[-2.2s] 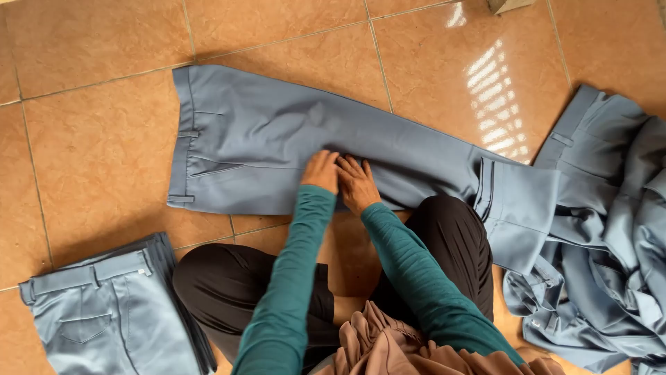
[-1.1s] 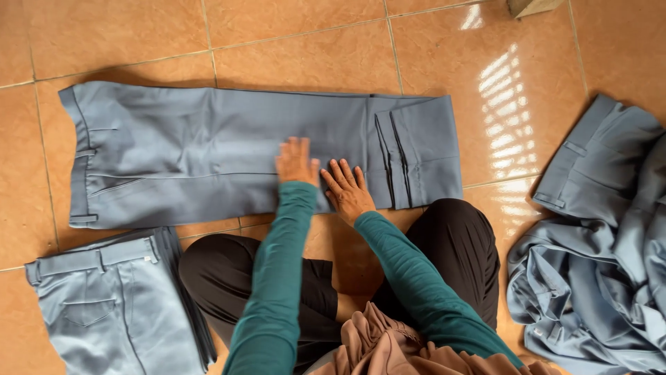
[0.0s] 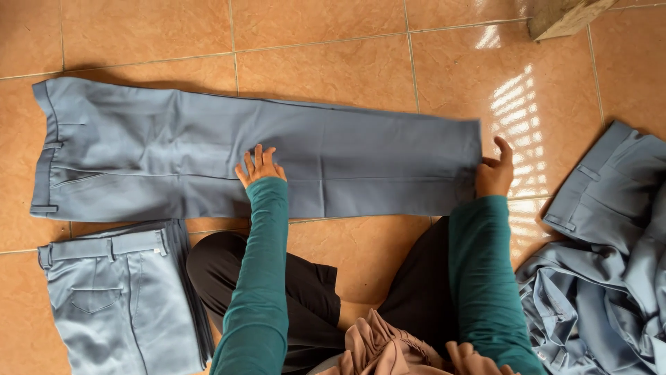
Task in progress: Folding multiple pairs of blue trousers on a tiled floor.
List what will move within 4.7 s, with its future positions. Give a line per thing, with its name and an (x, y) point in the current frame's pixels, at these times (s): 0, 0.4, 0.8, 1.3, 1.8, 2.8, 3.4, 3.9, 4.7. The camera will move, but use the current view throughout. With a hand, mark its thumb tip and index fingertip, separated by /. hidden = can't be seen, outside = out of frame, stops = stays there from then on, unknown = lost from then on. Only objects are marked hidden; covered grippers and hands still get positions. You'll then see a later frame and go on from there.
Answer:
blue trousers: (260, 156) (255, 158) (254, 154) (259, 156) (260, 156) (331, 159) (295, 153) (281, 155) (276, 153)
left hand: (275, 166)/(273, 152) (323, 118)/(326, 109) (331, 109)/(326, 107) (333, 108)/(329, 106) (333, 107)/(326, 97) (392, 183)/(385, 166) (336, 145)/(349, 146) (302, 163)/(285, 155) (307, 147)/(292, 130)
right hand: (483, 171)/(497, 137) (460, 163)/(479, 149) (452, 165)/(474, 152) (457, 159)/(473, 153) (463, 151)/(478, 150) (518, 144)/(504, 130) (381, 157)/(387, 127) (384, 157)/(385, 144) (393, 151)/(409, 134)

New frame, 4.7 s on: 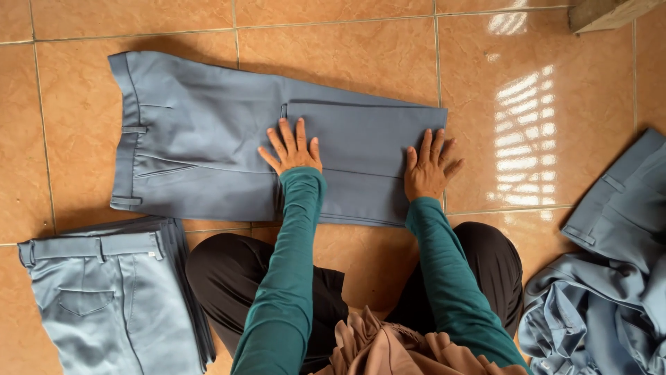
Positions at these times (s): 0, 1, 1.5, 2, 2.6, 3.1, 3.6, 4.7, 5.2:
blue trousers: (281, 146) (275, 147) (276, 151) (270, 161) (324, 170) (337, 167) (354, 162) (344, 166) (348, 166)
left hand: (316, 141)/(300, 121) (356, 173)/(347, 151) (337, 198)/(318, 175) (340, 245)/(311, 191) (393, 234)/(375, 219) (395, 227)/(390, 221) (318, 194)/(300, 178) (308, 182)/(291, 164) (329, 148)/(314, 127)
right hand: (410, 149)/(429, 131) (365, 171)/(374, 149) (414, 179)/(433, 160) (428, 204)/(437, 186) (368, 187)/(378, 161) (377, 194)/(379, 172) (393, 192)/(395, 170) (368, 182)/(374, 161) (363, 145)/(370, 121)

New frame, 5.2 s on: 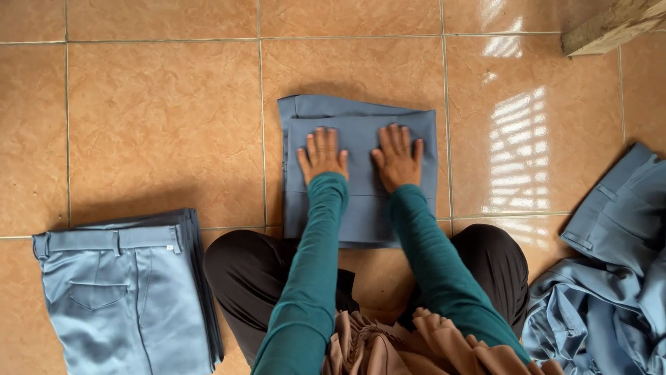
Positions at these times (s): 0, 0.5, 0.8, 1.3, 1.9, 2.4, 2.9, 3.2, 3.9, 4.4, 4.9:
blue trousers: (360, 170) (363, 171) (364, 172) (364, 172) (365, 165) (366, 173) (313, 181) (353, 170) (365, 165) (368, 161) (365, 168)
left hand: (343, 152)/(329, 132) (358, 138)/(349, 115) (334, 132)/(317, 111) (343, 174)/(329, 154) (317, 190)/(286, 179) (324, 197)/(302, 190) (347, 177)/(294, 171) (392, 175)/(369, 146) (317, 206)/(288, 188) (331, 183)/(312, 164) (341, 179)/(330, 158)
right hand: (374, 150)/(382, 129) (380, 135)/(391, 113) (412, 125)/(433, 108) (400, 175)/(411, 154) (381, 205)/(402, 167) (386, 251)/(384, 204) (369, 235)/(375, 205) (399, 216)/(410, 199) (426, 192)/(445, 177) (440, 178)/(459, 168) (414, 170)/(425, 148)

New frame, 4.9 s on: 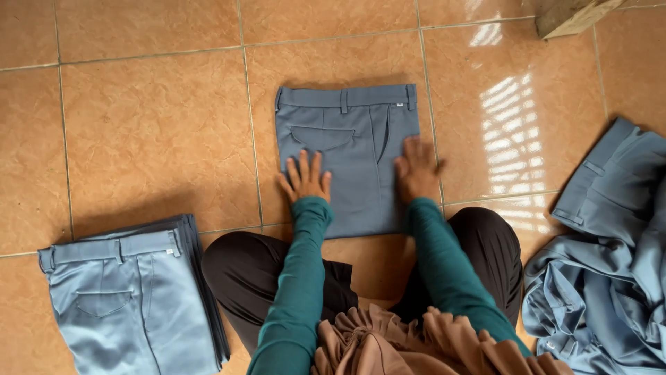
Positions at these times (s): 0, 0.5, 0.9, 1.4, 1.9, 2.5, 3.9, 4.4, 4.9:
blue trousers: (351, 161) (352, 149) (352, 149) (352, 149) (351, 158) (346, 165) (121, 310) (120, 302) (120, 302)
left hand: (328, 174)/(317, 154) (297, 193)/(284, 167) (297, 183)/(285, 163) (298, 170)/(287, 164) (313, 164)/(281, 162) (306, 160)/(285, 163) (77, 326)/(45, 334) (138, 279)/(101, 278) (166, 270)/(133, 269)
right hand: (399, 160)/(407, 138) (431, 189)/(436, 187) (418, 211)/(427, 206) (426, 213)/(432, 209) (405, 164)/(420, 155) (381, 172)/(392, 159) (172, 340)/(183, 298) (139, 274)/(118, 251) (161, 272)/(144, 248)

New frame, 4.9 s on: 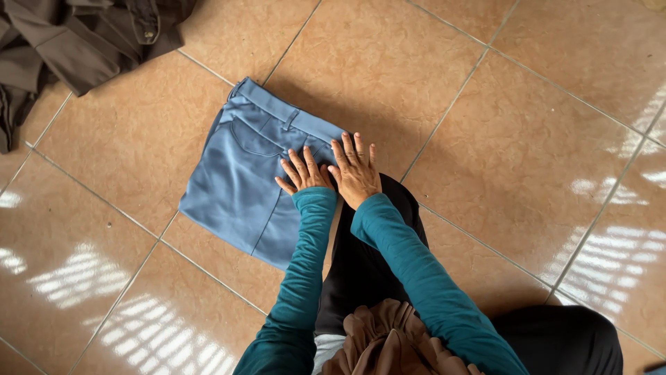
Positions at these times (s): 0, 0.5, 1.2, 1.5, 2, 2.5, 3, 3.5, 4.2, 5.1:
left hand: (325, 168)/(305, 149) (415, 149)/(403, 122) (510, 208)/(509, 182) (539, 226)/(543, 202) (631, 345)/(643, 324) outside outside outside outside outside
right hand: (330, 167)/(333, 141) (423, 161)/(439, 140) (521, 222)/(547, 211) (555, 241)/(580, 235) (660, 361)/outside outside outside outside outside outside

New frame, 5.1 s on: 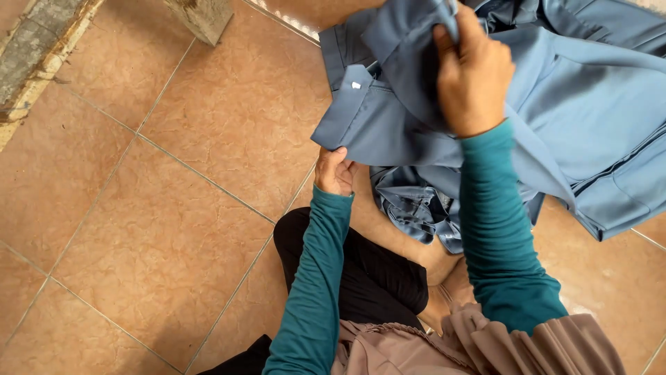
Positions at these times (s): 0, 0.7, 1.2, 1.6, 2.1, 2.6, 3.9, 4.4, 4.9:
blue trousers: (541, 120) (500, 135) (455, 149) (378, 152) (278, 193) (214, 237) (159, 289) (129, 326) (134, 324)
left hand: (343, 150)/(341, 126) (330, 151)/(322, 158) (271, 171)/(265, 186) (209, 211)/(210, 228) (134, 307)/(157, 321) (126, 351)/(94, 365) (206, 277)/(192, 265) (169, 326)/(154, 312) (169, 333)/(153, 322)
right hand: (439, 29)/(451, 4) (334, 190)/(337, 152) (332, 193)/(308, 160) (268, 205)/(237, 190) (232, 286)/(190, 280) (239, 289)/(200, 282) (242, 278)/(208, 278) (223, 314)/(210, 289) (213, 209)/(187, 198)

